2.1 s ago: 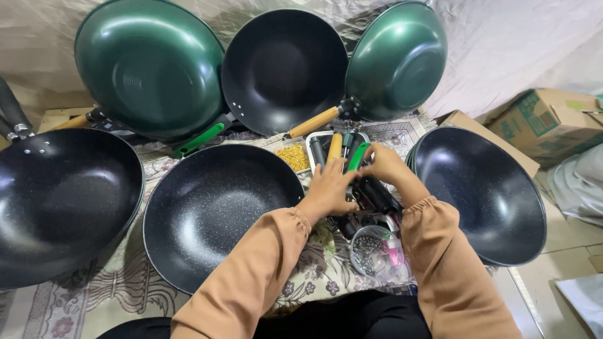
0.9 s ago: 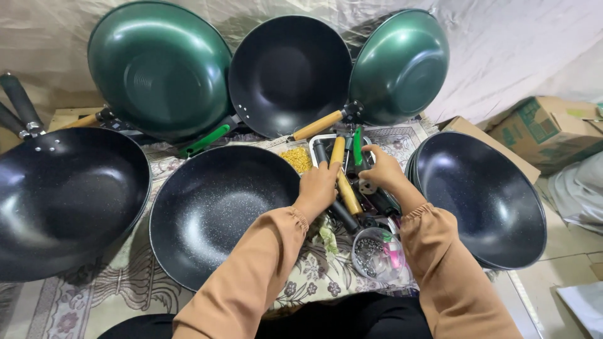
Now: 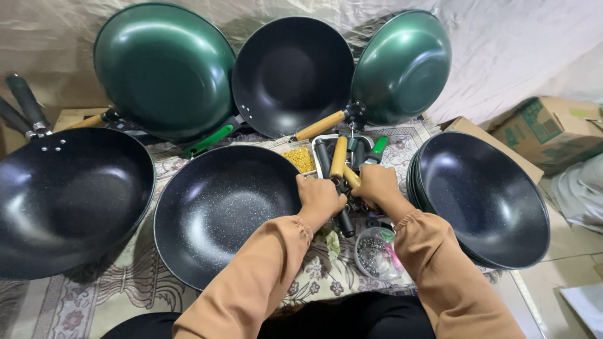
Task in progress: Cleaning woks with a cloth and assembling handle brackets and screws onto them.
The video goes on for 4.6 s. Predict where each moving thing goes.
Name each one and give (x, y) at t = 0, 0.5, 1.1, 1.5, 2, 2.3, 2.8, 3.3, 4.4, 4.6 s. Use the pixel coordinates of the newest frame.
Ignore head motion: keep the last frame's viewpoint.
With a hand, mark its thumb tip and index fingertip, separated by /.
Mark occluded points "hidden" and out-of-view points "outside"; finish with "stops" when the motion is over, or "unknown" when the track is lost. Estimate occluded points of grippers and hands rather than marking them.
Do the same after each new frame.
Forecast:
silver handle bracket: hidden hidden hidden hidden hidden hidden hidden (364, 139) (316, 176) (309, 181)
wooden handle: (351, 177) (351, 180) (358, 200) stops
left hand: (343, 196)/(326, 194) (341, 195)/(325, 192) (342, 181)/(326, 182) (353, 180)/(330, 175) (346, 171)/(329, 153) (348, 168)/(330, 150) (349, 161)/(334, 151) (355, 178)/(342, 162) (310, 176)/(312, 170) (314, 191)/(307, 168)
right hand: (352, 192)/(367, 183) (353, 199)/(358, 178) (346, 190)/(349, 176) (358, 182)/(361, 178) (352, 160)/(356, 156) (354, 152)/(354, 155) (354, 158)/(352, 158) (370, 129)/(380, 128) (320, 184)/(317, 181) (315, 191)/(314, 187)

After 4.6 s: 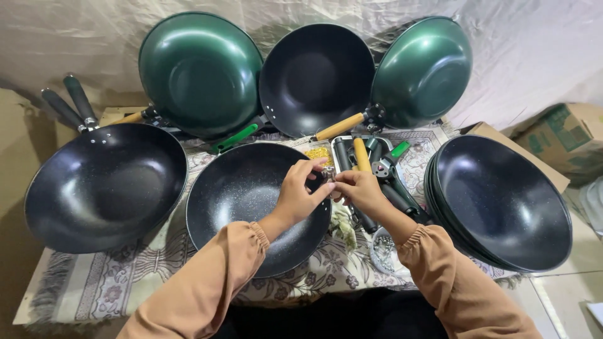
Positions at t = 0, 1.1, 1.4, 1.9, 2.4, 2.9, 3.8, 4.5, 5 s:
speckled wok with green exterior: (256, 208) (259, 207) (263, 206) (261, 208) (251, 186) (268, 188) (258, 191) stops
silver handle bracket: (329, 175) (340, 187) (340, 189) (341, 184) (336, 149) (301, 141) (287, 153) (282, 159) (282, 170)
left hand: (334, 183)/(329, 162) (328, 233)/(318, 212) (321, 255)/(314, 245) (317, 247)/(313, 249) (294, 180)/(285, 182) (261, 144)/(264, 154) (263, 151)/(266, 163) (269, 176)/(261, 176) (268, 184)/(260, 179)
right hand: (334, 185)/(333, 181) (336, 189)/(336, 184) (336, 190)/(334, 185) (333, 186)/(332, 181) (321, 155)/(321, 150) (292, 147)/(294, 141) (280, 155)/(285, 149) (277, 161)/(283, 156) (293, 183)/(296, 161)

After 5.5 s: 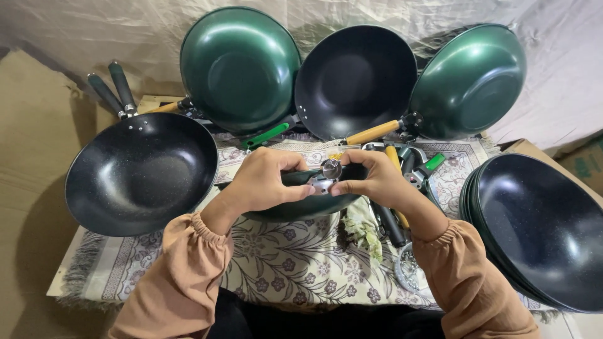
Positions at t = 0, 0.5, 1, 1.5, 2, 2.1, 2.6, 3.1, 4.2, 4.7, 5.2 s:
right hand: (330, 193)/(340, 173) (330, 195)/(338, 176) (330, 195)/(338, 178) (328, 192)/(337, 182) (326, 195)/(334, 185) (327, 195)/(335, 184) (328, 195)/(336, 185) (327, 195)/(334, 184) (335, 195)/(336, 177) (347, 191)/(347, 162) (396, 240)/(399, 236)

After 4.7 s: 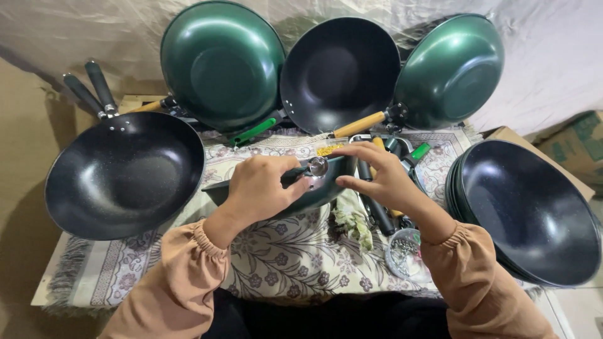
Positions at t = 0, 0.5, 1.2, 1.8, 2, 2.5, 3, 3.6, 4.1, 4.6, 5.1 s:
right hand: (336, 183)/(335, 154) (387, 230)/(389, 227) (393, 261)/(391, 257) (394, 225)/(391, 221) (359, 164)/(359, 156) (295, 169)/(293, 164) (299, 183)/(295, 182) (300, 187)/(295, 183) (307, 187)/(289, 180) (310, 189)/(287, 182) (310, 171)/(295, 176)

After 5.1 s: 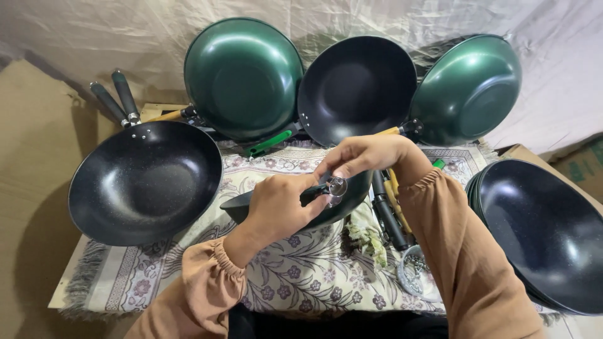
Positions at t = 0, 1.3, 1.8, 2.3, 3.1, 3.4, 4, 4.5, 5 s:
speckled wok with green exterior: (303, 201) (296, 202) (311, 194) (311, 191) (313, 193) (311, 192) (308, 190) (305, 189) (301, 186)
silver handle bracket: (335, 189) (328, 198) (323, 185) stops
left hand: (325, 193)/(312, 200) (321, 212)/(308, 213) (321, 202)/(308, 210) (315, 198)/(308, 205) (317, 196)/(311, 209) (314, 195)/(311, 208) (315, 195)/(307, 206) (317, 200)/(311, 208) (319, 196)/(313, 204)
right hand: (331, 179)/(315, 183) (332, 195)/(324, 188) (367, 189)/(370, 162) (420, 268)/(414, 268) (410, 270)/(406, 267) (408, 270)/(406, 269) (410, 267)/(409, 263) (381, 217)/(384, 210) (334, 188)/(330, 183)

